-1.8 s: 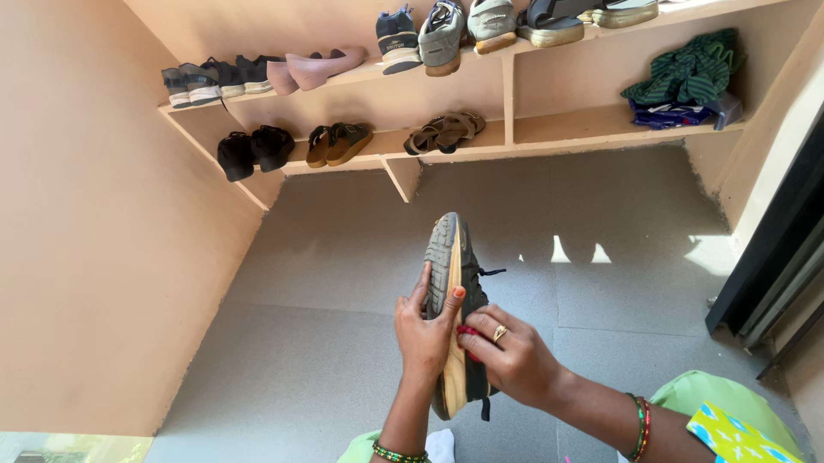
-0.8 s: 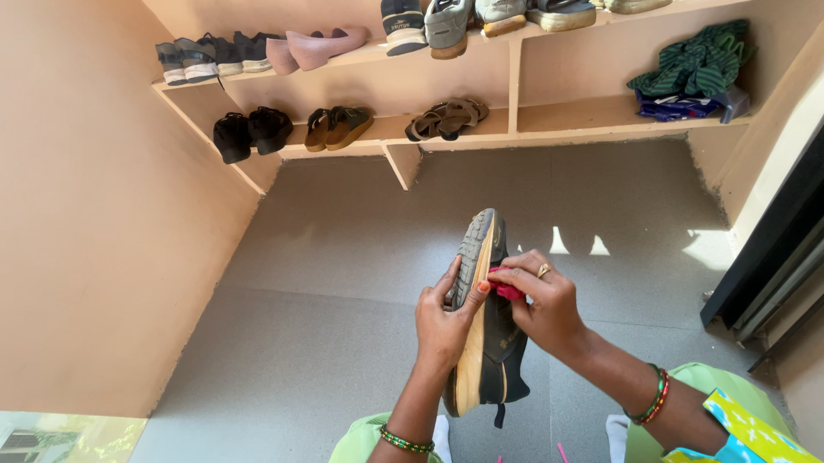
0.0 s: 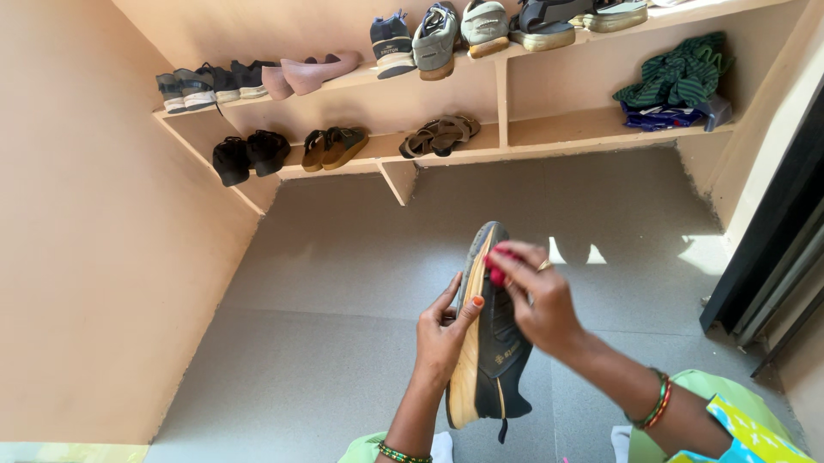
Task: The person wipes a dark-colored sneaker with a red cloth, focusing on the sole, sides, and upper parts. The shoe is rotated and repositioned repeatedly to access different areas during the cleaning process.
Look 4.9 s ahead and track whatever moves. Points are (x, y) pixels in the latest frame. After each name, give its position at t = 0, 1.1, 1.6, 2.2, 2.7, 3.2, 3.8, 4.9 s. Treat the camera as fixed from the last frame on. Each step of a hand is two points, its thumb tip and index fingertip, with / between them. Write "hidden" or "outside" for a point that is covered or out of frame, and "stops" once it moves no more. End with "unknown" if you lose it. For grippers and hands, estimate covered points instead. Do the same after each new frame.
dark navy sneaker with cream sole: (489, 328) (481, 324) (461, 323) (463, 320) (471, 318) (470, 320) (467, 320) (463, 320)
red cloth: (498, 265) (503, 260) (471, 310) (483, 296) (487, 286) (484, 296) (483, 306) (475, 319)
left hand: (484, 303)/(458, 278) (472, 299)/(450, 274) (458, 292)/(430, 270) (462, 295)/(433, 272) (466, 293)/(439, 269) (470, 294)/(440, 271) stops
right hand: (505, 279)/(492, 256) (511, 271)/(497, 259) (486, 322)/(471, 312) (489, 312)/(475, 297) (497, 292)/(484, 283) (493, 306)/(476, 286) (497, 310)/(480, 306) (489, 322)/(476, 319)

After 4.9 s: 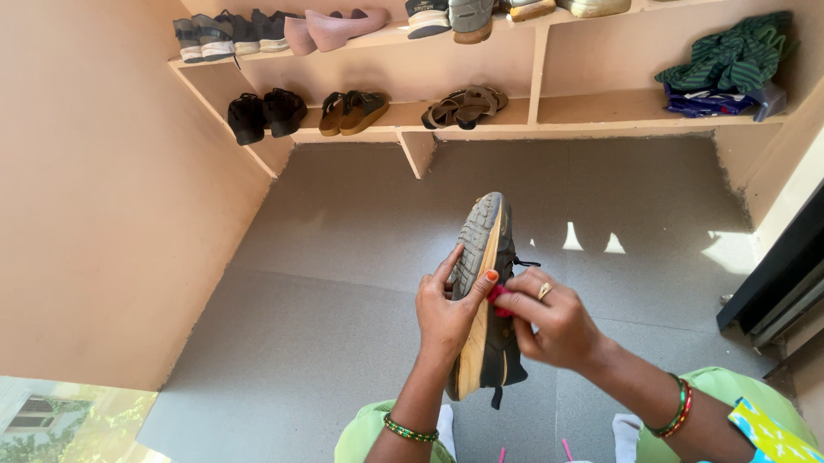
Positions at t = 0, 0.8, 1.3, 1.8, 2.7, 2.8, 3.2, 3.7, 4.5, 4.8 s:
dark navy sneaker with cream sole: (484, 300) (498, 305) (486, 301) (494, 303) (497, 305) (495, 304) (498, 304) (510, 306) (489, 288) (490, 291)
red cloth: (500, 300) (532, 264) (504, 298) (527, 272) (527, 269) (525, 268) (552, 235) (571, 225) (532, 260) (533, 264)
left hand: (498, 278)/(460, 251) (514, 289)/(479, 256) (499, 281)/(462, 254) (507, 283)/(471, 254) (511, 285)/(475, 251) (508, 285)/(473, 253) (497, 276)/(466, 249) (495, 274)/(475, 249) (439, 259)/(463, 251) (438, 264)/(464, 261)
right hand: (513, 304)/(501, 299) (535, 271)/(525, 261) (519, 303)/(506, 299) (532, 276)/(521, 269) (531, 277)/(522, 267) (529, 276)/(520, 266) (550, 244)/(544, 224) (573, 232)/(561, 213) (536, 276)/(510, 261) (521, 297)/(509, 269)

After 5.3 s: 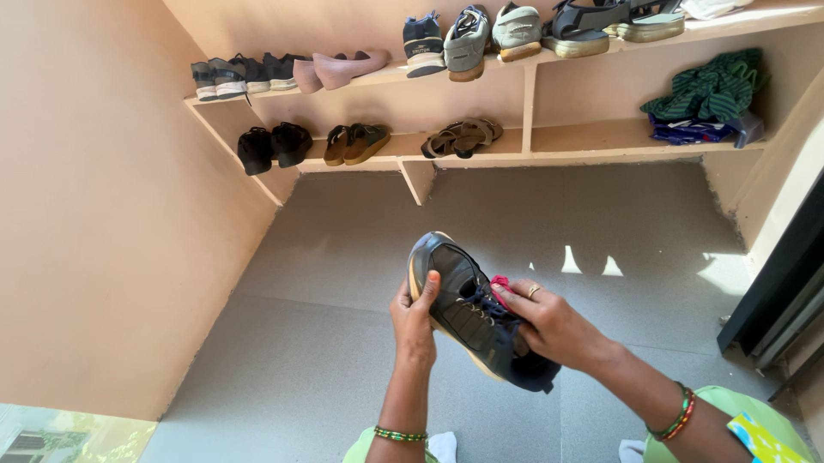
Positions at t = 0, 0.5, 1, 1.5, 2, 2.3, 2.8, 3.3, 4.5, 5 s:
dark navy sneaker with cream sole: (476, 313) (492, 333) (493, 330) (496, 326) (473, 331) (493, 333) (480, 331) (473, 327) (507, 337) (507, 331)
red cloth: (501, 289) (521, 304) (501, 285) (505, 271) (481, 297) (501, 270) (490, 303) (481, 310) (510, 280) (512, 290)
left hand: (435, 274)/(436, 270) (468, 326)/(449, 267) (501, 308)/(466, 280) (507, 307)/(473, 274) (464, 288)/(445, 271) (501, 306)/(477, 275) (472, 290)/(456, 269) (456, 286)/(446, 266) (484, 308)/(479, 274) (467, 305)/(471, 269)
right hand: (521, 322)/(495, 291) (535, 331)/(496, 301) (520, 311)/(493, 276) (511, 295)/(502, 265) (486, 325)/(475, 299) (509, 294)/(499, 269) (489, 318)/(477, 299) (485, 331)/(473, 314) (516, 297)/(503, 283) (523, 305)/(506, 294)

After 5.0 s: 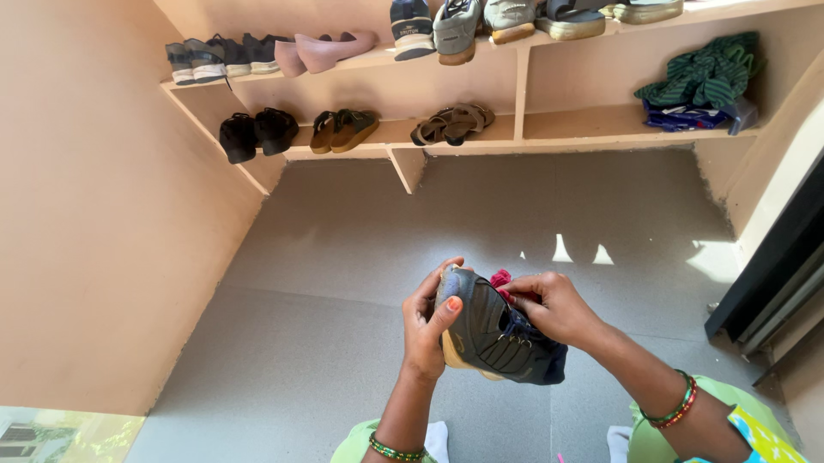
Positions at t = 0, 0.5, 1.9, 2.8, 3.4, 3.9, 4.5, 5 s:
dark navy sneaker with cream sole: (497, 329) (492, 331) (431, 280) (454, 279) (456, 282) (458, 280) (465, 289) (478, 293)
red cloth: (502, 284) (505, 283) (538, 247) (471, 284) (487, 287) (507, 279) (501, 281) (493, 283)
left hand: (455, 304)/(460, 264) (455, 308)/(460, 264) (319, 296)/(349, 273) (445, 282)/(402, 281) (458, 281)/(409, 277) (457, 280)/(409, 272) (471, 282)/(423, 272) (474, 285)/(433, 273)
right hand: (514, 299)/(497, 288) (503, 293)/(485, 271) (534, 267)/(525, 234) (480, 298)/(465, 286) (489, 304)/(478, 279) (501, 293)/(495, 275) (502, 292)/(492, 276) (494, 296)/(486, 280)

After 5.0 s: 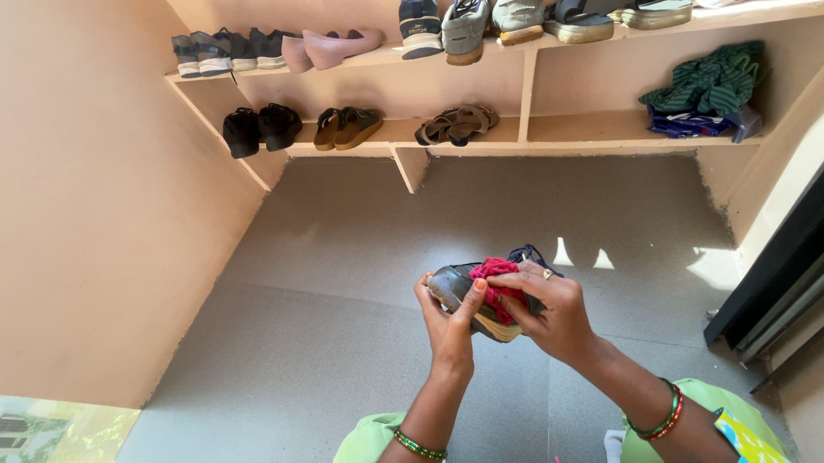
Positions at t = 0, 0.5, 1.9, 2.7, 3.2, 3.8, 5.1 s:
dark navy sneaker with cream sole: (483, 293) (469, 289) (469, 287) (472, 294) (468, 296) (467, 298) (465, 289)
red cloth: (498, 284) (508, 295) (514, 295) (515, 292) (513, 295) (511, 302) (503, 294)
right hand: (499, 297)/(492, 280) (507, 304)/(497, 288) (511, 302)/(501, 288) (512, 302)/(505, 287) (510, 303)/(502, 289) (507, 308)/(499, 296) (504, 297)/(496, 277)

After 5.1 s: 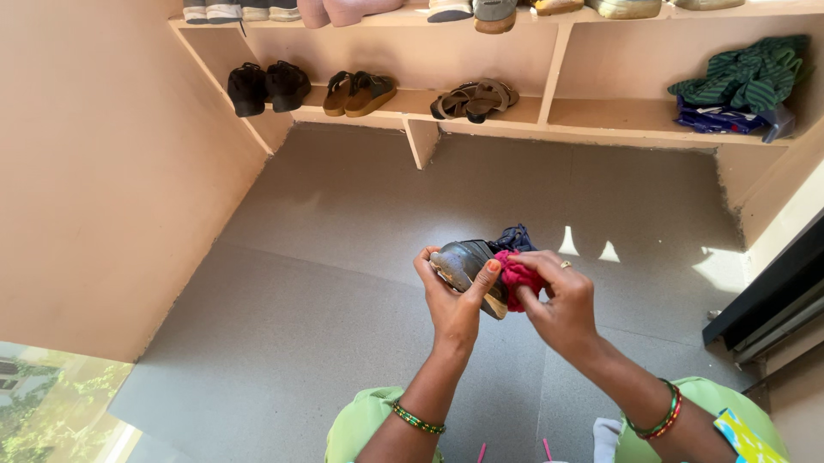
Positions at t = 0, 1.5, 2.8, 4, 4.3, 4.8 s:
dark navy sneaker with cream sole: (479, 270) (479, 262) (475, 260) (492, 294) (511, 292) (501, 285)
red cloth: (518, 278) (500, 269) (585, 269) (526, 281) (551, 261) (513, 258)
left hand: (495, 264)/(442, 247) (434, 256)/(413, 248) (351, 257)/(398, 243) (485, 264)/(497, 274) (498, 286)/(501, 290) (469, 257)/(471, 298)
right hand: (517, 281)/(512, 260) (495, 300)/(485, 276) (582, 228)/(548, 242) (510, 311)/(511, 271) (553, 279)/(545, 247) (519, 276)/(508, 254)

